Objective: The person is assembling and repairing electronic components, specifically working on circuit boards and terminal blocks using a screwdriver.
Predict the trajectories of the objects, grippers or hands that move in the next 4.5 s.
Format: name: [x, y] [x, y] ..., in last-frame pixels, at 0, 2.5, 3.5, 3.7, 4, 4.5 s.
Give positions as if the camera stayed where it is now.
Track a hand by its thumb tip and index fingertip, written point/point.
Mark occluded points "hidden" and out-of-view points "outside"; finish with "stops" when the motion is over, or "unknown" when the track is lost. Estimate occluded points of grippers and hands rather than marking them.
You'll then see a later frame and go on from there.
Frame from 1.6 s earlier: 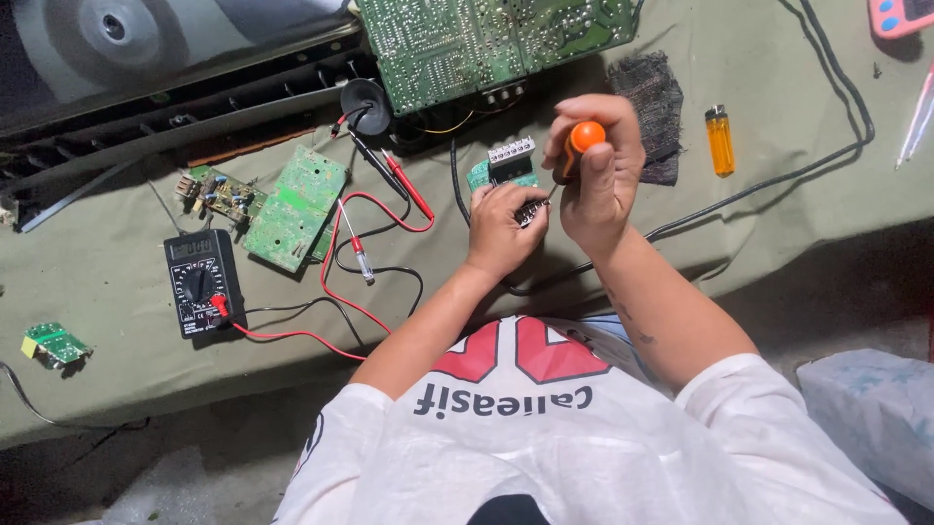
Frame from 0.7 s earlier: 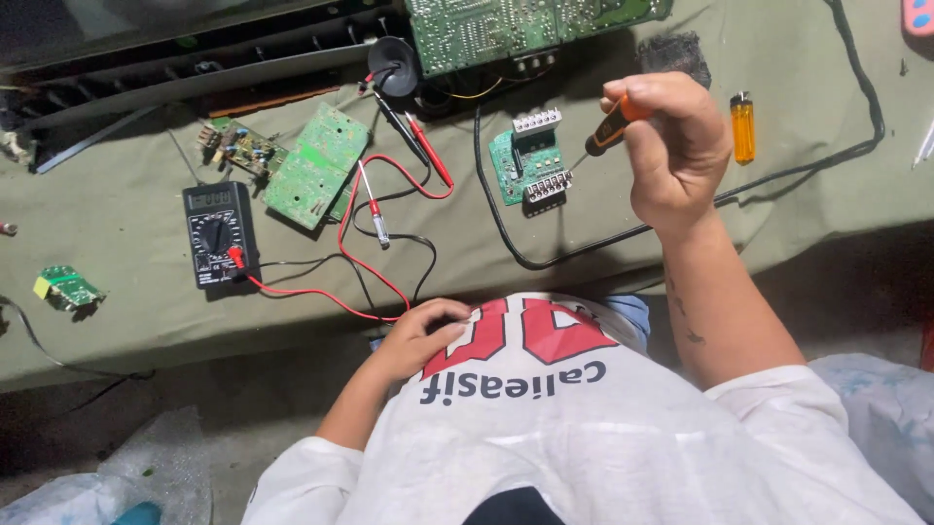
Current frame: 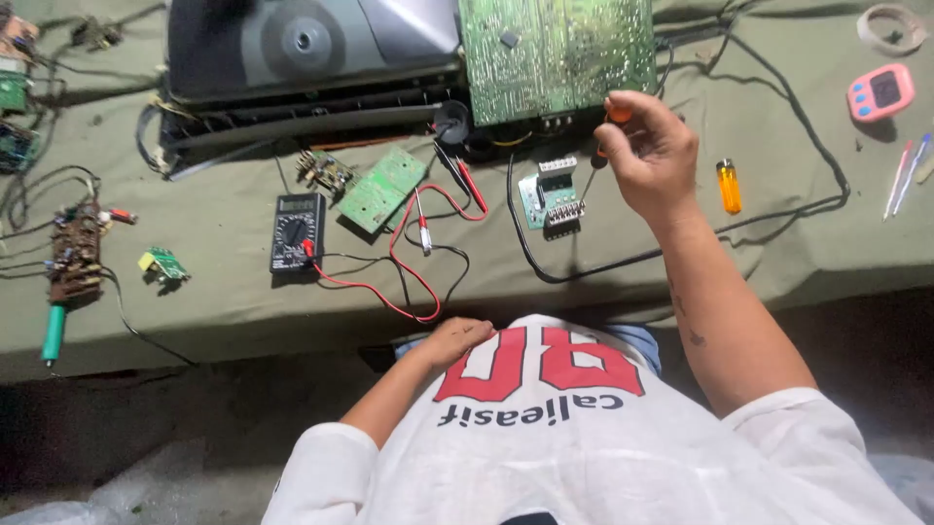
orange and black screwdriver: [601, 152] [608, 110] [649, 127] [641, 124] [630, 121] [624, 138]
left hand: [493, 334]/[497, 340] [519, 374]/[520, 379] [576, 200]/[572, 170] [589, 203]/[581, 173] [586, 219]/[580, 198] [588, 219]/[580, 202]
right hand: [601, 127]/[611, 98] [595, 112]/[614, 68] [664, 106]/[657, 102] [676, 92]/[659, 91] [663, 90]/[640, 96] [657, 111]/[627, 126]

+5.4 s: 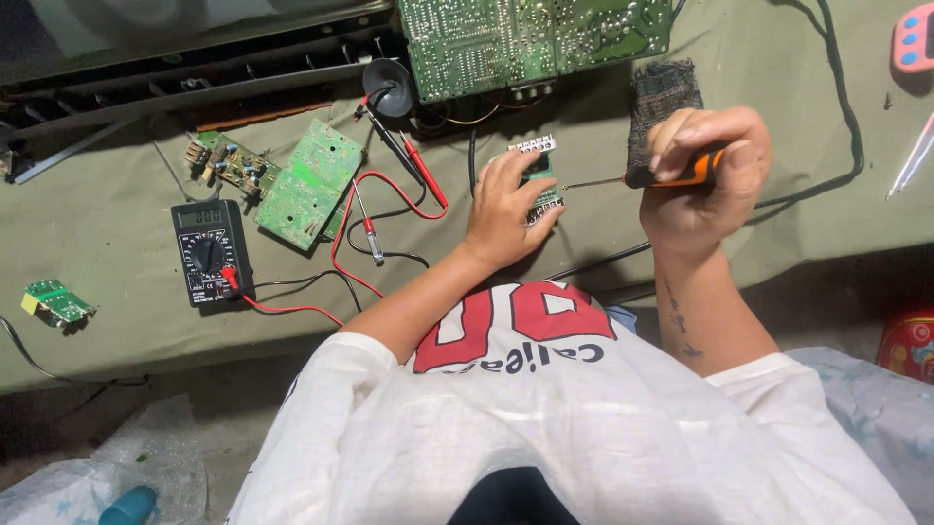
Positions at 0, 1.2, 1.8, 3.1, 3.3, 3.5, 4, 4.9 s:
orange and black screwdriver: [649, 175] [647, 174] [617, 187] [621, 182] [620, 181] [617, 183] [606, 188] [595, 178]
left hand: [561, 208]/[551, 184] [527, 184]/[531, 188] [551, 214]/[541, 201] stops
right hand: [739, 146]/[685, 148] [764, 138]/[709, 147] [686, 158]/[641, 166] [693, 145]/[647, 156] [693, 144]/[646, 156] [689, 147]/[641, 158] [662, 159]/[619, 171] [618, 161]/[598, 167]

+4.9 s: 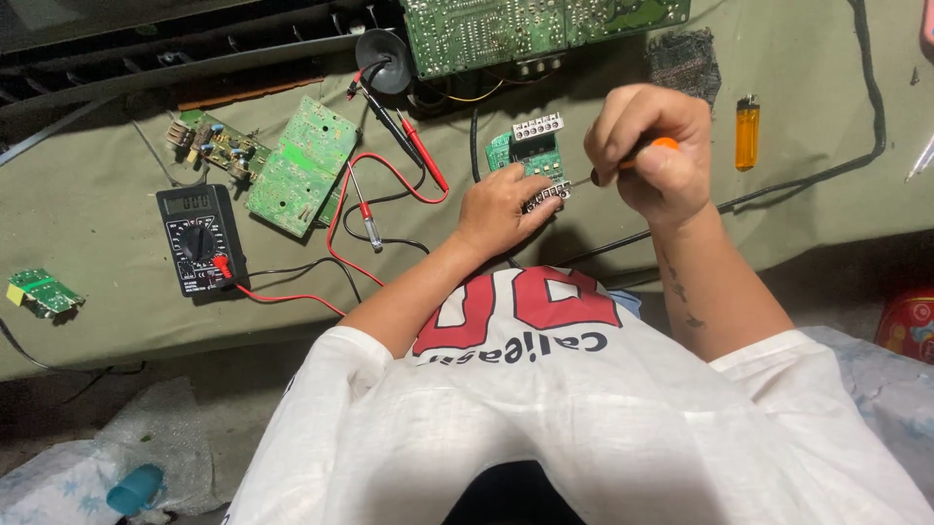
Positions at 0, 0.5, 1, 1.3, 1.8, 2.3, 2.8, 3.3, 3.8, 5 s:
orange and black screwdriver: [610, 171] [599, 175] [612, 168] [623, 165] [620, 171] [656, 153] [662, 155] [672, 154] [674, 156] [651, 168]
right hand: [637, 152]/[613, 157] [614, 163]/[578, 175] [671, 130]/[634, 138] [692, 123]/[656, 138] [682, 137]/[647, 149] [771, 90]/[728, 114] [788, 91]/[743, 115] [821, 98]/[766, 110] [826, 103]/[768, 112] [762, 133]/[729, 142]

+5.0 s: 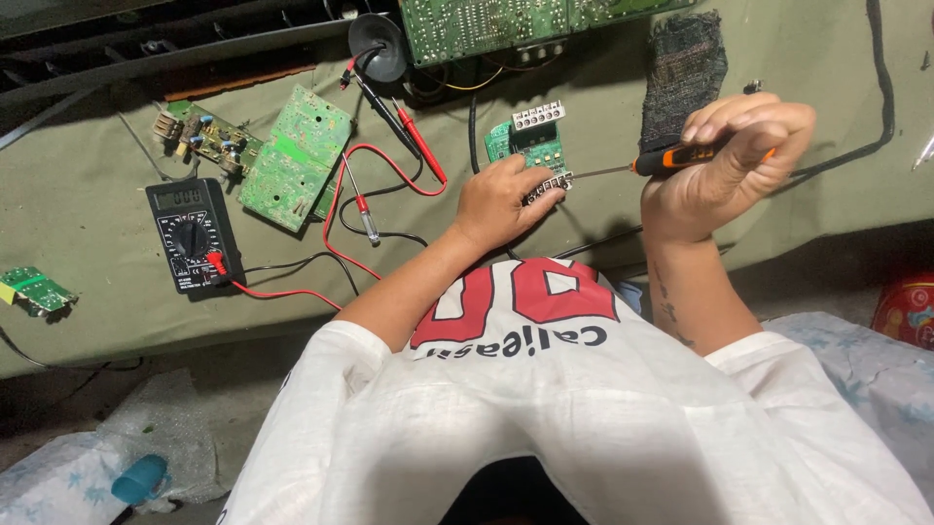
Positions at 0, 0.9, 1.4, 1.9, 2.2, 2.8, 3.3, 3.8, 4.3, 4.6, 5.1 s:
orange and black screwdriver: [657, 162] [604, 148] [607, 149] [613, 168] [622, 163] [619, 191] [629, 203] [656, 197] [664, 200] [649, 206] [631, 219]
right hand: [776, 126]/[739, 134] [560, 130]/[568, 131] [646, 105]/[623, 84] [637, 154]/[628, 140] [663, 141]/[646, 127] [636, 173]/[612, 172] [617, 213]/[594, 206] [723, 148]/[671, 140] [725, 181]/[723, 144] [701, 196]/[701, 163] [645, 223]/[640, 206]

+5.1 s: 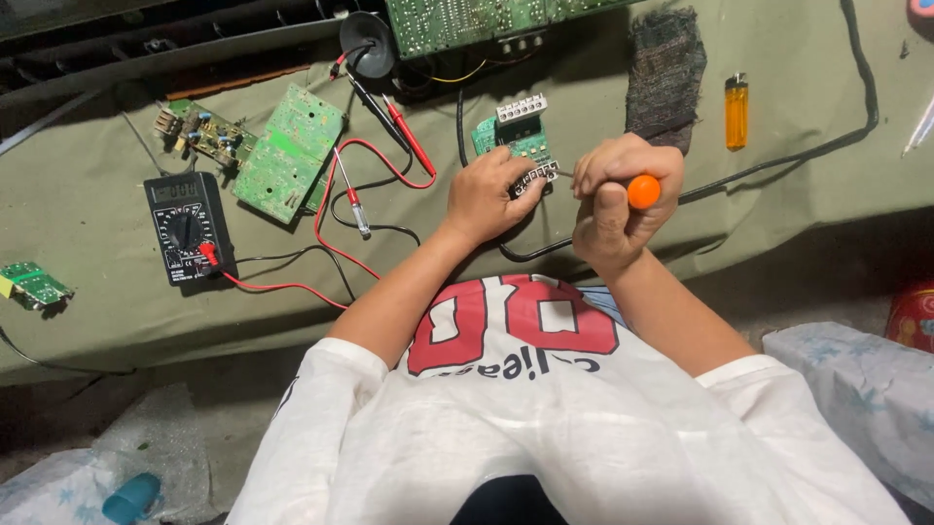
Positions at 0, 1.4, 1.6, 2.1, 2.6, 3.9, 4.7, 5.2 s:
orange and black screwdriver: [604, 182] [640, 142] [653, 144] [652, 137] [649, 132] [604, 152] [591, 145] [578, 139]
left hand: [542, 183]/[533, 173] [536, 178]/[530, 172] [536, 179]/[530, 173] [535, 179]/[529, 173] [536, 180]/[530, 174] [543, 179]/[535, 167] [548, 176]/[540, 177] [548, 175]/[552, 169]
right hand: [616, 183]/[613, 171] [701, 117]/[695, 116] [742, 95]/[714, 112] [768, 78]/[711, 104] [771, 74]/[709, 99] [577, 120]/[579, 148] [590, 115]/[568, 154] [599, 101]/[577, 157]

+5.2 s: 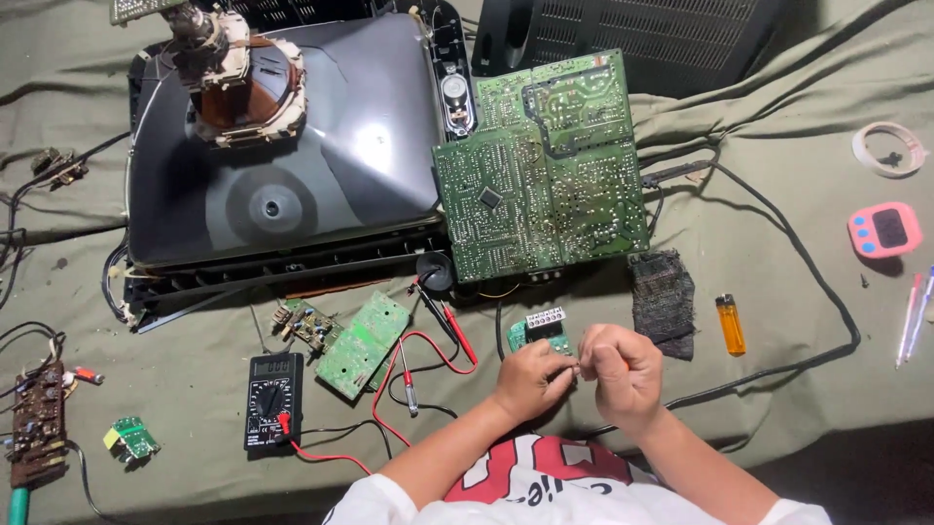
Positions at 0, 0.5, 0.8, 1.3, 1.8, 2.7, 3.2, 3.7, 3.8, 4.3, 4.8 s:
orange and black screwdriver: [587, 365] [582, 367] [591, 365] [593, 343] [597, 350] [607, 354] [614, 343] [612, 355] [607, 351] [607, 346] [619, 334]
right hand: [598, 343]/[588, 375] [586, 361]/[589, 389] [574, 358]/[580, 387] [599, 322]/[586, 326] [601, 343]/[591, 350] [622, 333]/[603, 352] [640, 347]/[623, 372] [633, 366]/[603, 363] [633, 348]/[612, 349] [652, 335]/[634, 360] [675, 300]/[655, 326]

